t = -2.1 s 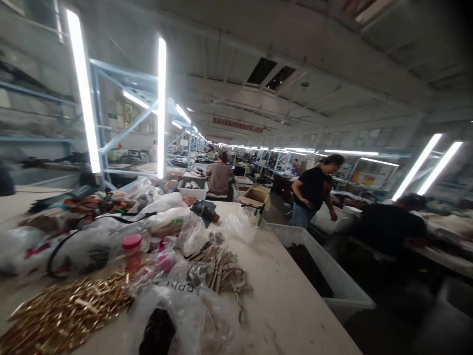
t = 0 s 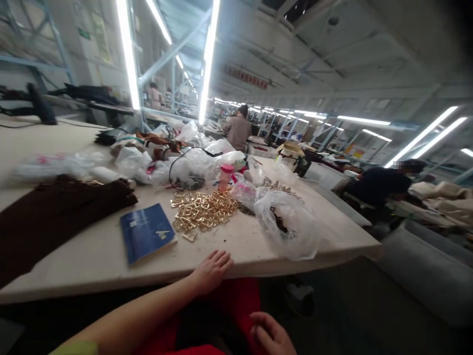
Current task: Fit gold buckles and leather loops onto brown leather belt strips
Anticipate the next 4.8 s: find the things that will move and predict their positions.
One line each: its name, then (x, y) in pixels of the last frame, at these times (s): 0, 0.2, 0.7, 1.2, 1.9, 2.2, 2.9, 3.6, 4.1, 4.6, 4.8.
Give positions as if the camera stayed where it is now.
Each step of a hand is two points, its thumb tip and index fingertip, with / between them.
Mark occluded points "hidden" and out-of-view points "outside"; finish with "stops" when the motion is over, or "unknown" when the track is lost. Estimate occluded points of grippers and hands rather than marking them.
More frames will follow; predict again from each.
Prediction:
blue notebook: (147, 232) (147, 232) (153, 227) (149, 227) (142, 236) (130, 240) (117, 247) (114, 244) (120, 245) (123, 242) (120, 241)
gray pen: hidden hidden hidden (150, 234) (150, 234) (144, 237) (145, 241) (152, 235) (180, 212) (169, 225) (166, 230)
left hand: (226, 272)/(235, 262) (211, 273)/(219, 257) (156, 252)/(147, 232) (140, 248)/(134, 249) (128, 254)/(133, 258) (96, 264)/(89, 262) (128, 250)/(126, 235) (139, 246)/(138, 252) (140, 249)/(138, 254) (139, 252)/(143, 250) (140, 252)/(143, 250)
right hand: (254, 323)/(250, 317) (251, 315)/(245, 308) (249, 286)/(242, 283) (225, 258)/(218, 258) (187, 252)/(178, 252) (151, 248)/(153, 245) (153, 245)/(159, 247) (133, 238)/(135, 247) (168, 210)/(170, 217) (154, 226)/(157, 227) (153, 231)/(156, 231)

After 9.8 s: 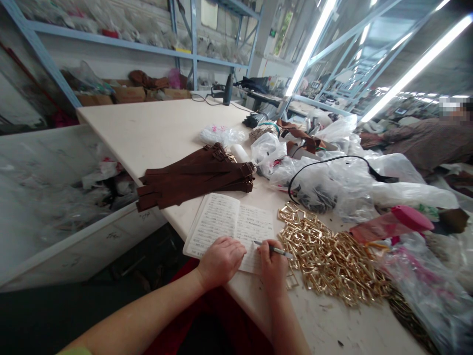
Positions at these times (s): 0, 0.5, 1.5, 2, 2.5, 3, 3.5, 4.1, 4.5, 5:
gray pen: (273, 249) (278, 255) (270, 265) (269, 266) (266, 268) (260, 267) (258, 272) (259, 271) (257, 269) (255, 269)
left hand: (242, 257)/(246, 255) (240, 258)/(244, 255) (242, 258)/(246, 254) (241, 259)/(245, 254) (240, 261)/(247, 256) (241, 261)/(248, 257) (241, 262)/(248, 256) (238, 262)/(247, 255) (233, 263)/(246, 254) (231, 263)/(243, 253)
right hand: (265, 243)/(264, 247) (268, 246)/(267, 249) (264, 259)/(262, 266) (262, 259)/(262, 265) (254, 262)/(254, 267) (250, 265)/(249, 267) (248, 266)/(245, 265) stops

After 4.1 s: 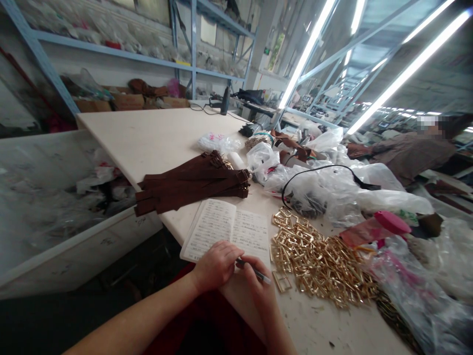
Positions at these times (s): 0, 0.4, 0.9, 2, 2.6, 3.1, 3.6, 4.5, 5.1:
gray pen: (254, 271) (253, 270) (251, 270) (243, 270) (251, 268) (257, 265) (246, 263) (234, 256) (237, 258)
left hand: (235, 263)/(243, 257) (230, 265)/(243, 256) (228, 264)/(240, 255) (228, 266)/(238, 251) (235, 265)/(232, 261) (235, 264)/(233, 262) (235, 266)/(232, 262) (225, 235)/(223, 245) (227, 236)/(224, 247)
right hand: (246, 266)/(242, 262) (245, 264)/(242, 265) (244, 265)/(241, 265) (228, 263)/(222, 261) (242, 260)/(239, 261) (241, 259)/(239, 265) unknown

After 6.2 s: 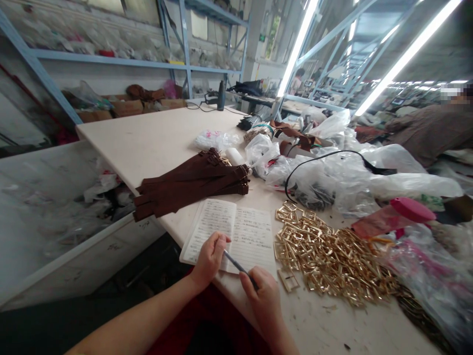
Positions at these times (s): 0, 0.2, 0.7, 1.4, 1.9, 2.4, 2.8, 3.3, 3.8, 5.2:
blue notebook: (231, 236) (231, 236) (231, 236) (231, 236) (231, 236) (231, 236) (228, 236) (252, 242) (234, 219) hidden
gray pen: (235, 263) (235, 262) (234, 265) (255, 276) (255, 275) (260, 266) (231, 239) hidden hidden hidden
left hand: (223, 236)/(229, 243) (223, 236)/(229, 243) (221, 239)/(227, 246) (238, 286)/(239, 278) (239, 289)/(240, 282) (196, 296)/(204, 281) (174, 272)/(181, 256) (239, 286)/(246, 253) (224, 243)/(230, 227) unknown
right hand: (242, 273)/(251, 290) (242, 273)/(250, 290) (241, 276)/(248, 293) (263, 273)/(265, 284) (263, 273)/(262, 274) (258, 275)/(258, 261) (224, 251)/(232, 232) (264, 289)/(257, 276) (281, 313)/(280, 298) unknown

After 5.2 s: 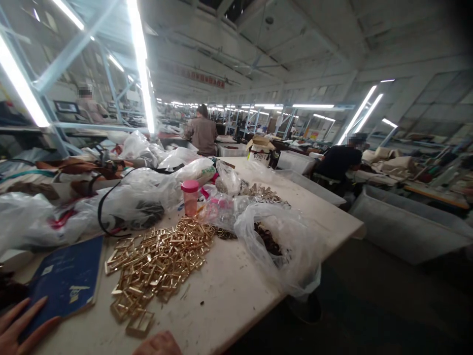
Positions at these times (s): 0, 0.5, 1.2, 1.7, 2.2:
blue notebook: hidden hidden (39, 296) (31, 305) (10, 325)
clear plastic bag of leather loops: (279, 245) (279, 245) (269, 254) (275, 246) hidden

